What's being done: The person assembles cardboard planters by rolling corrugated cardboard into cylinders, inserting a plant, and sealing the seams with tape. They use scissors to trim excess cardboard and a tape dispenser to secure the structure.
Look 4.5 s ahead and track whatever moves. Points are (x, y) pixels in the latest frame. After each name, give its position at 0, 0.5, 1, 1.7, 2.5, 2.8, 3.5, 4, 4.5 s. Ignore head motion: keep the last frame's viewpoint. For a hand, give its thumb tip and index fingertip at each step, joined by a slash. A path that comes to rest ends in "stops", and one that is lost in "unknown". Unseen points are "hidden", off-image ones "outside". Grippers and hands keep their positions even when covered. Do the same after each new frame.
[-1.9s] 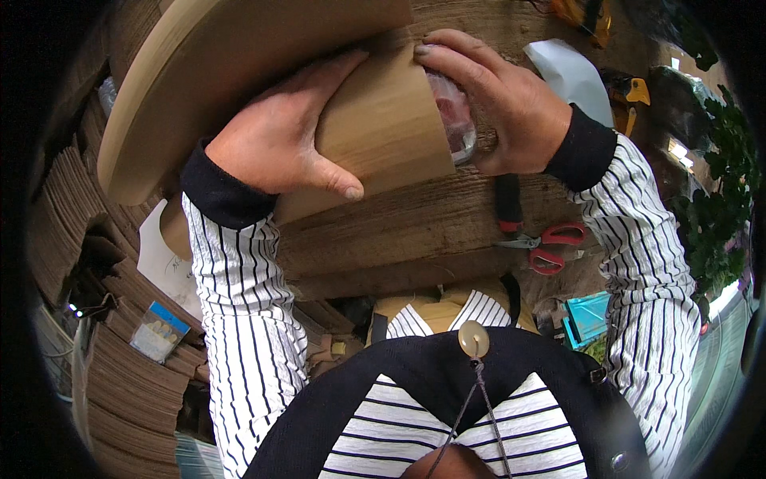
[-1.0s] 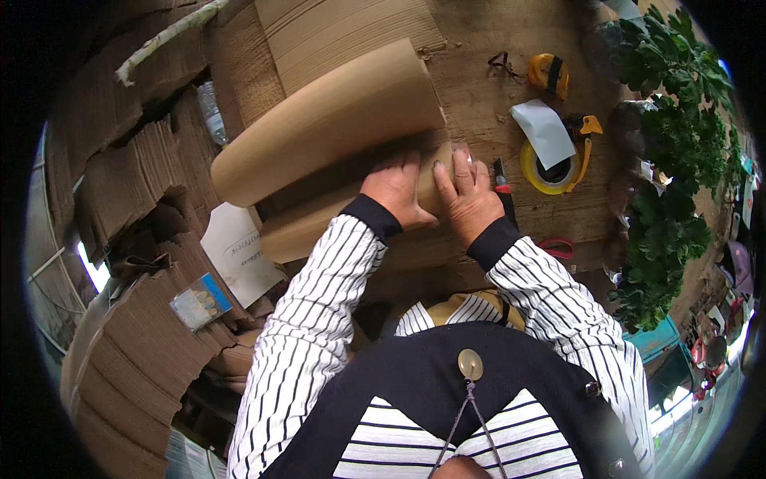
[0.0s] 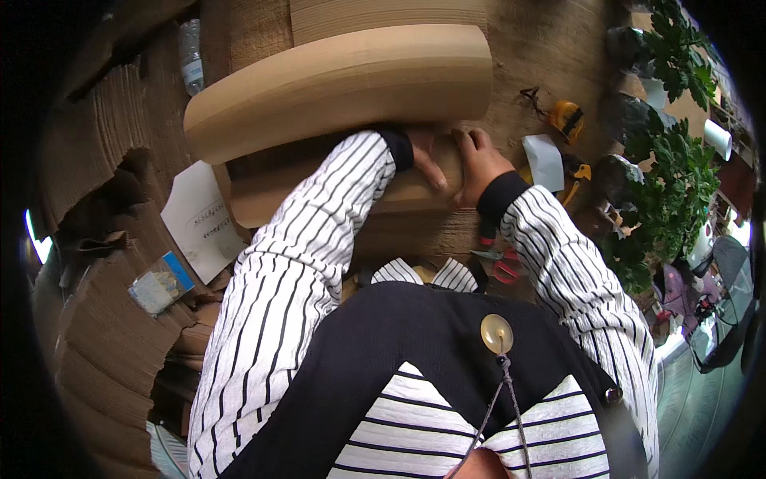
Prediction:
cardboard tube wrapped around a potted plant: (389, 186) (341, 148) (415, 150) (299, 184) (329, 189) (344, 185) (347, 181) (342, 174) (342, 184)
red and black utility knife: (487, 230) (487, 230) (487, 230) (487, 230) (487, 230) (487, 230) (511, 221) (308, 159) (270, 174)
left hand: (436, 185)/(441, 146) (423, 198)/(430, 125) (409, 184)/(425, 123) (431, 210)/(443, 162) (426, 212)/(422, 154) (414, 205)/(413, 150) (412, 201)/(411, 153) (433, 191)/(432, 173) (441, 198)/(442, 181)
right hand: (456, 201)/(459, 131) (444, 179)/(451, 120) (441, 185)/(467, 138) (454, 215)/(452, 158) (463, 195)/(461, 138) (448, 192)/(446, 132) (505, 229)/(512, 195) (335, 154)/(314, 146) (300, 157)/(275, 163)

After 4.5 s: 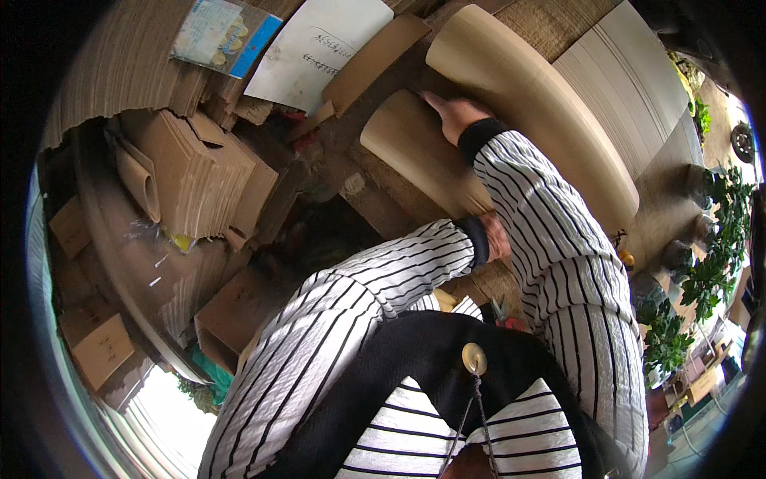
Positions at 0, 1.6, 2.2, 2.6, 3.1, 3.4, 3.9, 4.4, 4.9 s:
cardboard tube wrapped around a potted plant: (437, 165) (460, 185) (461, 181) (463, 179) (453, 180) (441, 173) (445, 178) (443, 217) (456, 223)
large roll of corrugated cardboard: (539, 102) (510, 113) (522, 196) (595, 107) (605, 124) stops
red and black utility knife: (418, 96) hidden (609, 261) stops
left hand: (502, 248)/(511, 237) (488, 223)/(516, 213) (470, 217)/(498, 195) (483, 218)/(509, 199) (500, 243)/(522, 211) (525, 215)/(509, 208) (536, 232)/(531, 229) (512, 247)/(517, 246) (491, 251)/(518, 247)
right hand: (450, 113)/(423, 94) (586, 191)/(594, 174) (561, 191)/(566, 161) (592, 165)/(592, 157) (510, 256)/(537, 216) (521, 254)/(532, 230) (512, 271)/(536, 238) (488, 266)/(499, 257) (486, 275)/(503, 260)

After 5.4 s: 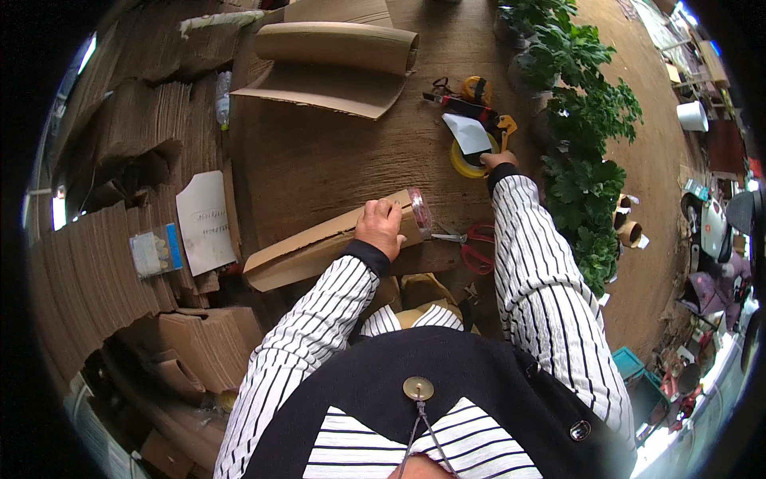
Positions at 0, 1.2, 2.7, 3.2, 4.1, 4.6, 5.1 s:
cardboard tube wrapped around a potted plant: (335, 239) (324, 247) (336, 250) (322, 237) (314, 277) (277, 272) (305, 239)
yellow tape dispenser: (481, 150) (417, 214) (438, 272) (441, 311) (371, 285) (338, 279) (355, 249)
left hand: (399, 239)/(399, 210) (401, 229)/(402, 211) (411, 248)/(423, 212) (403, 238)/(400, 189) (333, 249)/(333, 223) (336, 242)/(308, 203) (311, 226)/(307, 193)
right hand: (480, 158)/(496, 158) (427, 214)/(433, 178) (445, 298)/(453, 259) (438, 338)/(450, 301) (388, 314)/(381, 281) (368, 306)/(355, 266) (381, 275)/(367, 243)

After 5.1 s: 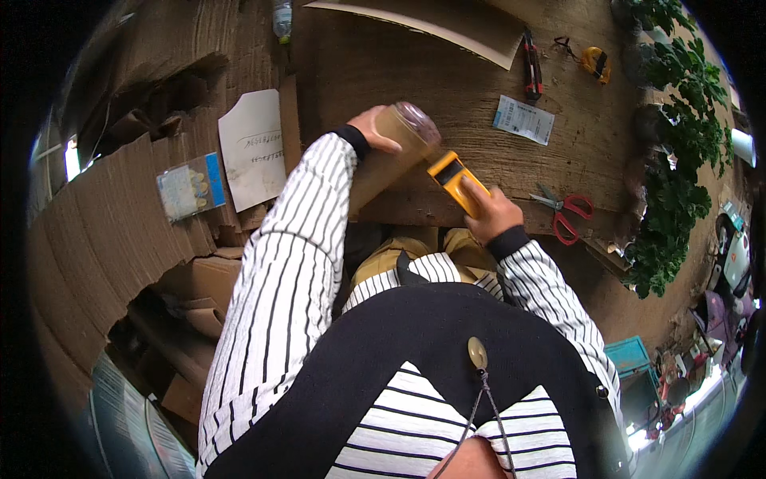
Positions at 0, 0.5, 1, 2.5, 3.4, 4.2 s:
cardboard tube wrapped around a potted plant: (383, 162) (310, 159) (363, 137) (383, 167) (346, 140) (408, 199)
yellow tape dispenser: (461, 186) (411, 128) (455, 156) (478, 184) (443, 161) (479, 206)
left hand: (396, 148)/(389, 111) (385, 121)/(369, 75) (386, 121)/(364, 71) (400, 150)/(376, 101) (363, 124)/(334, 78) (429, 174)/(425, 129)
right hand: (472, 217)/(466, 180) (426, 167)/(418, 123) (470, 184)/(461, 149) (498, 214)/(484, 177) (467, 196)/(447, 154) (495, 239)/(488, 202)

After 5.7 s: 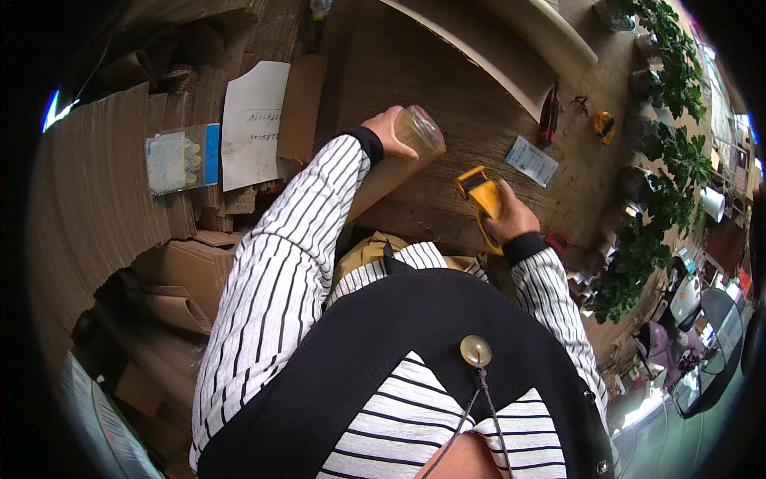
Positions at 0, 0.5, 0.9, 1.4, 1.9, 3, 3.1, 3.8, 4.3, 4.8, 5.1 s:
cardboard tube wrapped around a potted plant: (385, 171) (381, 172) (381, 175) (394, 157) (396, 130) (377, 203) (376, 204) (387, 194) (402, 203) (402, 184) (389, 180)
yellow tape dispenser: (483, 204) (533, 194) (520, 209) (514, 186) (491, 265) (495, 225) (509, 232) (507, 222) (514, 220) (488, 274) (468, 296)
left hand: (411, 157)/(401, 110) (446, 205)/(454, 157) (434, 207)/(438, 155) (465, 201)/(489, 152) (467, 173)/(476, 120) (429, 238)/(427, 189) (428, 240)/(426, 190) (432, 228)/(427, 168) (444, 239)/(467, 188) (470, 216)/(475, 161) (470, 211)/(474, 163)
right hand: (490, 216)/(499, 184) (538, 208)/(548, 175) (534, 222)/(523, 197) (520, 192)/(519, 165) (497, 267)/(501, 242) (504, 227)/(489, 207) (523, 237)/(511, 216) (518, 233)/(513, 208) (521, 225)/(517, 197) (496, 277)/(500, 252) (471, 298)/(469, 270)

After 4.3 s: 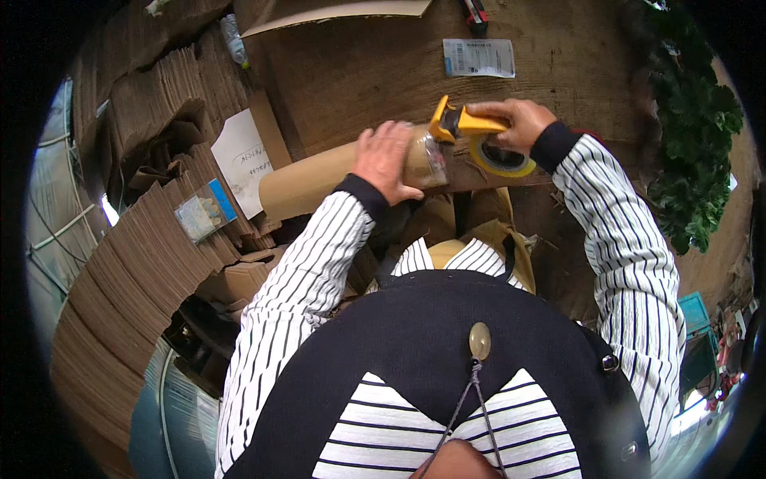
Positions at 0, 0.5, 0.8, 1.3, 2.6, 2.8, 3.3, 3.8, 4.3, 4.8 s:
cardboard tube wrapped around a potted plant: (341, 174) (336, 157) (330, 159) (328, 146) (278, 224) (322, 273) (375, 332) (413, 258) (419, 253) (444, 206)
yellow tape dispenser: (481, 135) (496, 212) (476, 245) (430, 231) (539, 182) (562, 168) (563, 193) (525, 200) (529, 211) (526, 196)
left hand: (416, 189)/(406, 128) (430, 154)/(414, 97) (431, 149)/(420, 99) (428, 139)/(420, 83) (236, 206)/(222, 191) (290, 248)/(273, 226) (361, 325)/(362, 311) (388, 188)/(433, 180) (395, 129)/(401, 89) (417, 168)/(414, 161)
right hand: (493, 137)/(471, 108) (506, 213)/(505, 181) (477, 246)/(472, 214) (437, 239)/(429, 209) (540, 197)/(572, 155) (569, 190)/(613, 142) (571, 214)/(616, 171) (531, 231)/(569, 180) (542, 239)/(551, 194) (537, 218)/(535, 166)

